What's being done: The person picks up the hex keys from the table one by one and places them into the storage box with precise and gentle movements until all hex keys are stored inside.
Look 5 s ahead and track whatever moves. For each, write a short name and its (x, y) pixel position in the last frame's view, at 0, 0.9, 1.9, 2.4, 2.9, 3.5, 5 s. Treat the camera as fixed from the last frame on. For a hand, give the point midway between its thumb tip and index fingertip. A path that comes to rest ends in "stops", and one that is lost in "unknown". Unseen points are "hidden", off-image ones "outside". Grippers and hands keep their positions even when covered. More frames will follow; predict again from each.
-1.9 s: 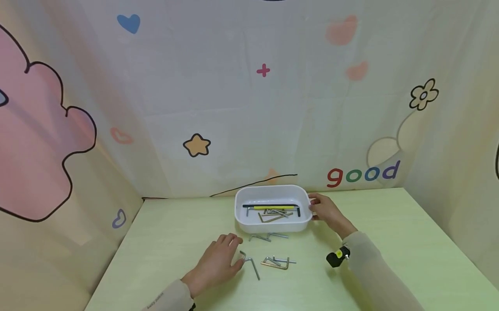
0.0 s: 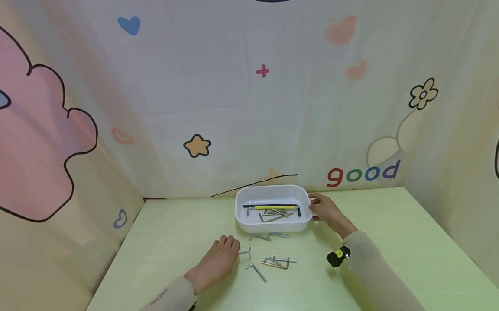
small silver hex key: (245, 252) (248, 227) (257, 204) (263, 197) (268, 192) (271, 197) hidden
left hand: (238, 246) (240, 224) (251, 204) (257, 195) (264, 192) (267, 194) (271, 208)

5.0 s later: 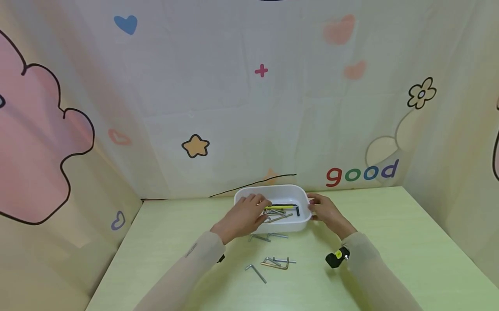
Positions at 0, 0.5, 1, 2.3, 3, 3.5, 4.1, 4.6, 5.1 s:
silver hex key: (257, 273) (257, 273) (257, 273) (262, 276) (260, 262) (256, 242) (260, 220) hidden hidden
left hand: (270, 208) (271, 223) (266, 243) (263, 263) (257, 250) (252, 232) (257, 213) (255, 201) (257, 196)

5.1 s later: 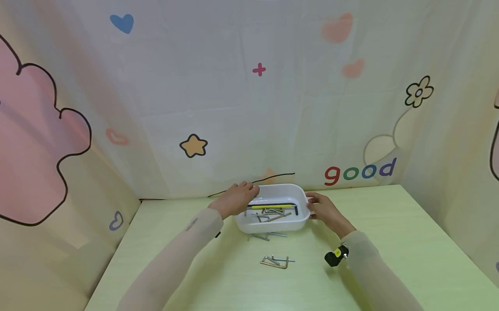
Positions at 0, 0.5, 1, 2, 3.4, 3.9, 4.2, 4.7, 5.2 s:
left hand: (255, 195) (258, 194) (262, 196) (261, 198) (271, 222) (278, 240) (277, 246) (275, 254) (276, 254)

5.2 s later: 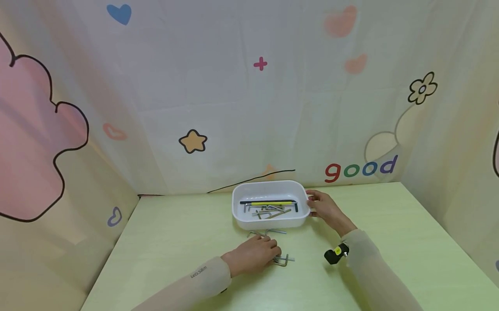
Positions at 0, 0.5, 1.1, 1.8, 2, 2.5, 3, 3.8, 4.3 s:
long thin silver hex key: (284, 259) (282, 259) (278, 249) (273, 235) (271, 231) (270, 219) hidden hidden hidden
left hand: (276, 251) (274, 252) (271, 241) (266, 229) (265, 227) (264, 215) (263, 209) (264, 193) (260, 187)

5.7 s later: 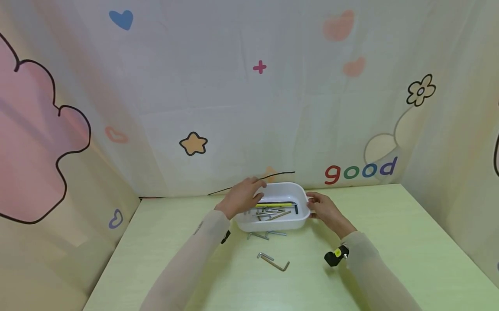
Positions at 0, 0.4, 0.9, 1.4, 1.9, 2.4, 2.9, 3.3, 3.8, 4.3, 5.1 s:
short silver hex key: (267, 256) (267, 256) (267, 256) (267, 256) (267, 256) (267, 256) (267, 256) (269, 256) (269, 256) (268, 256) (264, 245)
left hand: (267, 190) (268, 194) (266, 203) (267, 211) (269, 226) (272, 242) (270, 248) (269, 249) (269, 249) (266, 246) (263, 235)

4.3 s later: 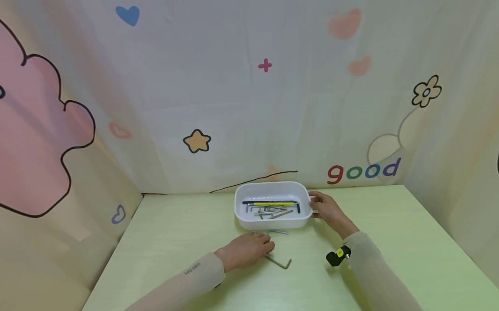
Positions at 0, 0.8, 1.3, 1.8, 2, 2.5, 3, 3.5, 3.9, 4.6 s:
short silver hex key: (270, 254) (266, 244) (265, 231) (264, 214) (264, 207) (263, 191) (263, 188) hidden hidden hidden
left hand: (268, 245) (265, 233) (261, 221) (261, 207) (261, 201) (264, 190) (264, 186) (262, 187) (263, 189) (265, 193)

